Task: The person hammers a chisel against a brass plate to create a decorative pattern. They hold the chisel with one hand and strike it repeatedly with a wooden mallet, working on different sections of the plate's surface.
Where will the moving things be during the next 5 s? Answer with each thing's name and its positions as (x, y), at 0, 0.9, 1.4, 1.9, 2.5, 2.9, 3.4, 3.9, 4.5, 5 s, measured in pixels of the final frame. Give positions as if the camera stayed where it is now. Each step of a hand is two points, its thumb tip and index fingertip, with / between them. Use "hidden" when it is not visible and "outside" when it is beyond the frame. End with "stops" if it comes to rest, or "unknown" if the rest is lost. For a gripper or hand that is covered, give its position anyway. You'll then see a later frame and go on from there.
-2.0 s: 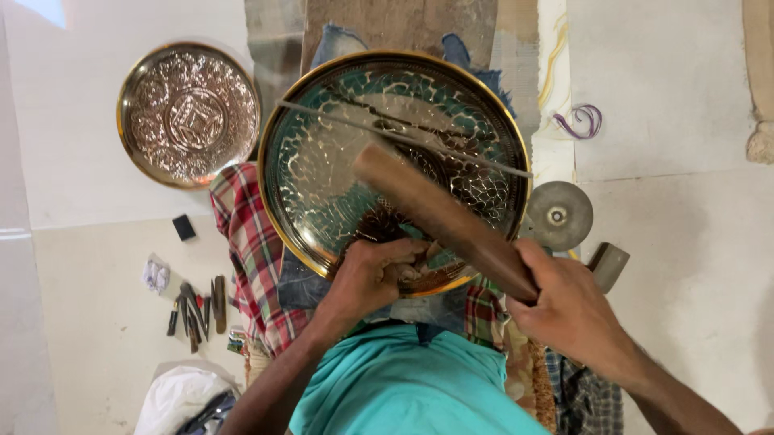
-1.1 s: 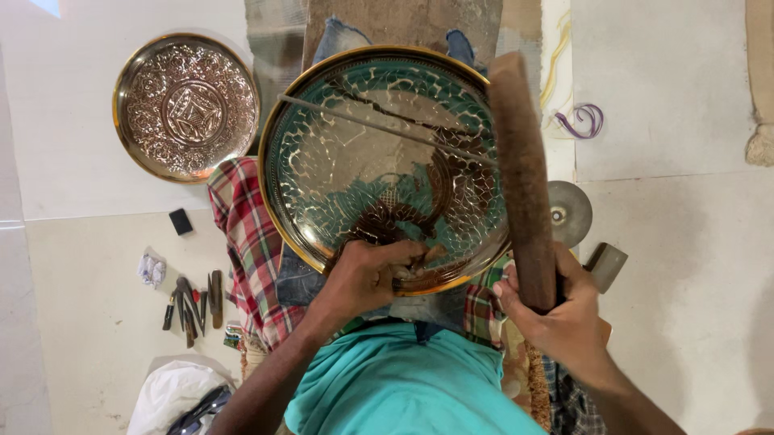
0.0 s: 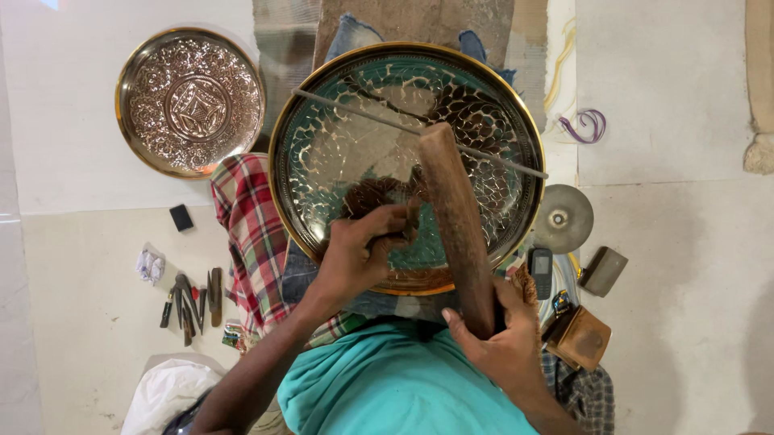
wooden mallet stick: (460, 230) (410, 179) (393, 182) (393, 176) (411, 146) (402, 166) (397, 200) (397, 191) (404, 191) (527, 201)
small metal chisel: (411, 220) (403, 227) (400, 228) (400, 227) (403, 223) (403, 225) (399, 233) (400, 229) (396, 227) (390, 218)
left hand: (390, 237)/(409, 203) (385, 226)/(405, 210) (379, 227)/(402, 212) stops
right hand: (450, 314)/(473, 284) (466, 266)/(479, 222) (489, 268)/(487, 211) (490, 263)/(492, 223) (492, 254)/(498, 212) (487, 262)/(493, 229) (498, 273)/(497, 232) (505, 268)/(502, 234) (484, 275)/(484, 228) (478, 289)/(498, 271)

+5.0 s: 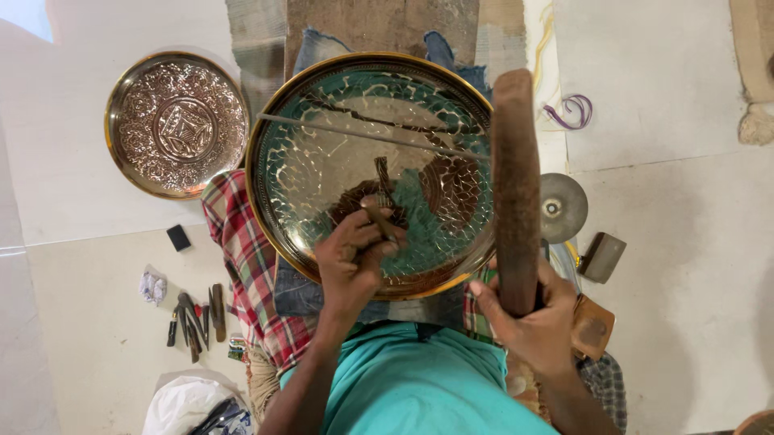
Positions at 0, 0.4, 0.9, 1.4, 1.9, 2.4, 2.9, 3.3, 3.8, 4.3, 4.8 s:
wooden mallet stick: (516, 193) (626, 121) (618, 179) (591, 189) (443, 205) (381, 157) (368, 198) (368, 204) (380, 228) (374, 173) (379, 159)
small metal chisel: (381, 221) (295, 235) (255, 163) (404, 219) (401, 252) (398, 253) (397, 254) (399, 256) (400, 263) (405, 251) (409, 252)
large shiny brass plate: (377, 176) (388, 174) (401, 171) (411, 167) (391, 169) stops
left hand: (390, 238)/(390, 217) (318, 238)/(304, 227) (289, 173)/(253, 146) (407, 250)/(408, 215) (389, 264)/(402, 240) (386, 269)/(397, 245) (386, 276)/(395, 250) (385, 274)/(397, 253) (386, 280)/(394, 250) (383, 282)/(396, 243) (383, 282)/(397, 244)
right hand: (474, 285)/(493, 266) (511, 223)/(536, 207) (506, 243)/(525, 234) (519, 274)/(539, 256) (480, 282)/(492, 245) (465, 255)/(464, 225) (482, 269)/(480, 231) (478, 268)/(473, 222) (491, 268)/(473, 219) (473, 256)/(480, 215) (479, 251)/(471, 206)

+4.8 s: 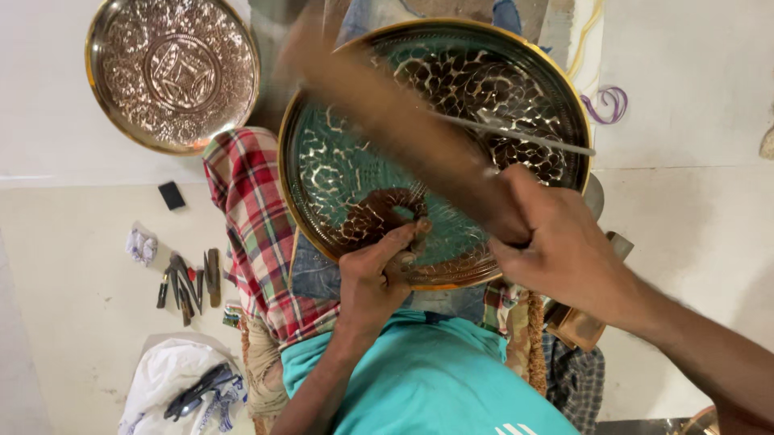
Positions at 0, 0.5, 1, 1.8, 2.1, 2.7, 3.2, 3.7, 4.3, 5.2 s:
wooden mallet stick: (405, 135) (429, 116) (417, 138) (398, 188) (437, 143) (391, 195) (498, 201) (454, 218) (429, 215) (449, 222)
small metal chisel: (421, 234) (422, 235) (425, 235) (420, 240) (425, 237) (414, 244) (385, 230) (423, 242) (414, 244) (428, 246)
left hand: (391, 262)/(410, 226) (391, 265)/(409, 226) (392, 266)/(414, 225) (392, 262)/(415, 227) (390, 268)/(415, 227) (385, 268)/(415, 228) (395, 255)/(400, 222) (385, 251)/(423, 231) (381, 258)/(420, 229) (389, 258)/(429, 233)
right hand: (501, 244)/(496, 196) (503, 235)/(516, 208) (493, 245)/(501, 210) (495, 268)/(493, 217) (491, 243)/(509, 220) (478, 272)/(476, 227) (455, 303)/(469, 259) (464, 310)/(486, 263) (484, 291)/(489, 245) (484, 305)/(503, 274)

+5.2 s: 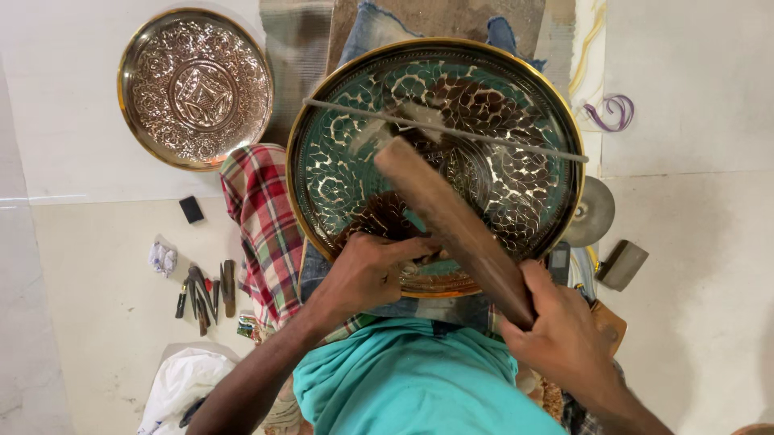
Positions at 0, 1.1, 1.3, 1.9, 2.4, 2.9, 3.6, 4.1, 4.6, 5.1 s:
wooden mallet stick: (457, 232) (543, 227) (489, 240) (499, 255) (498, 218) (471, 221) (477, 230) (524, 245) (473, 245) (494, 248)
small metal chisel: (435, 255) (444, 258) (444, 258) (423, 236) (425, 246) (429, 246) (435, 249) (440, 250) (441, 255) (442, 261)
left hand: (397, 268)/(436, 242) (398, 273)/(436, 247) (419, 272)/(438, 247) (401, 255)/(424, 233) (385, 258)/(425, 236) (384, 261)/(425, 237) (388, 262)/(437, 236) stops
right hand: (495, 315)/(513, 284) (510, 307)/(535, 289) (492, 318)/(511, 292) (473, 334)/(492, 322) (495, 303)/(522, 268) (510, 302)/(528, 271) (490, 303)/(511, 273) (488, 306)/(513, 286) (485, 322)/(509, 286) (476, 324)/(496, 296)

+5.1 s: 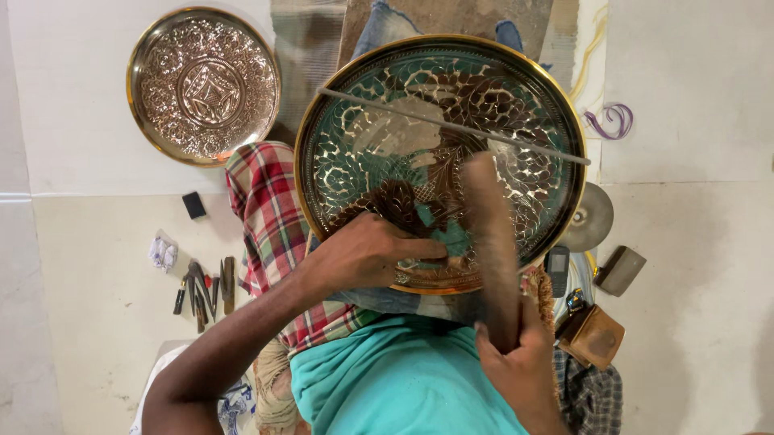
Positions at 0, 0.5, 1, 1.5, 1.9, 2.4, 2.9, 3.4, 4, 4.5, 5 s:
wooden mallet stick: (493, 251) (528, 272) (500, 254) (484, 255) (534, 300) (524, 254) (576, 246) (545, 251) (494, 243) (519, 257) (498, 250)
small metal chisel: (443, 262) (445, 269) (448, 272) (445, 261) (446, 260) (448, 239) (458, 235) (458, 236) (451, 233) stops
left hand: (390, 265)/(445, 248) (419, 272)/(449, 255) (401, 265)/(452, 257) (398, 256)/(451, 246) (406, 257)/(451, 248) (402, 244)/(454, 231) (405, 234)/(465, 227) (406, 237)/(460, 228) stops
right hand: (475, 327)/(495, 299) (480, 319)/(508, 297) (474, 319)/(491, 297) (475, 320)/(496, 296) (483, 309)/(503, 297) (475, 310)/(493, 295) (495, 307)/(526, 278) (499, 313)/(517, 292) (492, 322)/(512, 287) (488, 310)/(505, 290) (493, 311)/(516, 288)

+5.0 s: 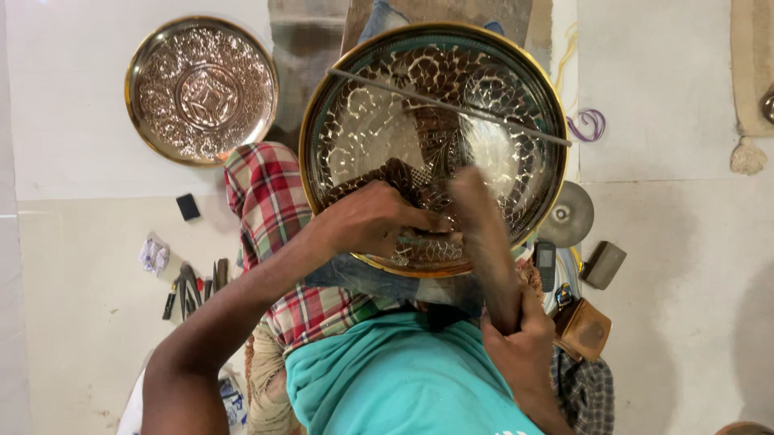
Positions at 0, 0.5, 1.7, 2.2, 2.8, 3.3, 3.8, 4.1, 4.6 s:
wooden mallet stick: (487, 250) (538, 262) (542, 269) (533, 245) (565, 214) (576, 217) (479, 220) (483, 220) (483, 170)
small metal chisel: (440, 234) (444, 237) (444, 242) (439, 225) (434, 227) (434, 227) (420, 206) (427, 213) (422, 223)
left hand: (396, 237)/(450, 226) (395, 238)/(450, 225) (393, 238)/(452, 232) (410, 230)/(450, 214) (419, 249)/(442, 220) (416, 244)/(438, 215) (414, 221)/(434, 195) (390, 228)/(425, 205) (383, 236)/(423, 213)
right hand: (486, 310)/(506, 286) (485, 302)/(507, 283) (481, 296)/(500, 284) (481, 302)/(501, 283) (487, 280)/(507, 263) (488, 269)/(508, 254) (471, 290)/(494, 267) (457, 295)/(478, 277) (472, 263)/(485, 232)

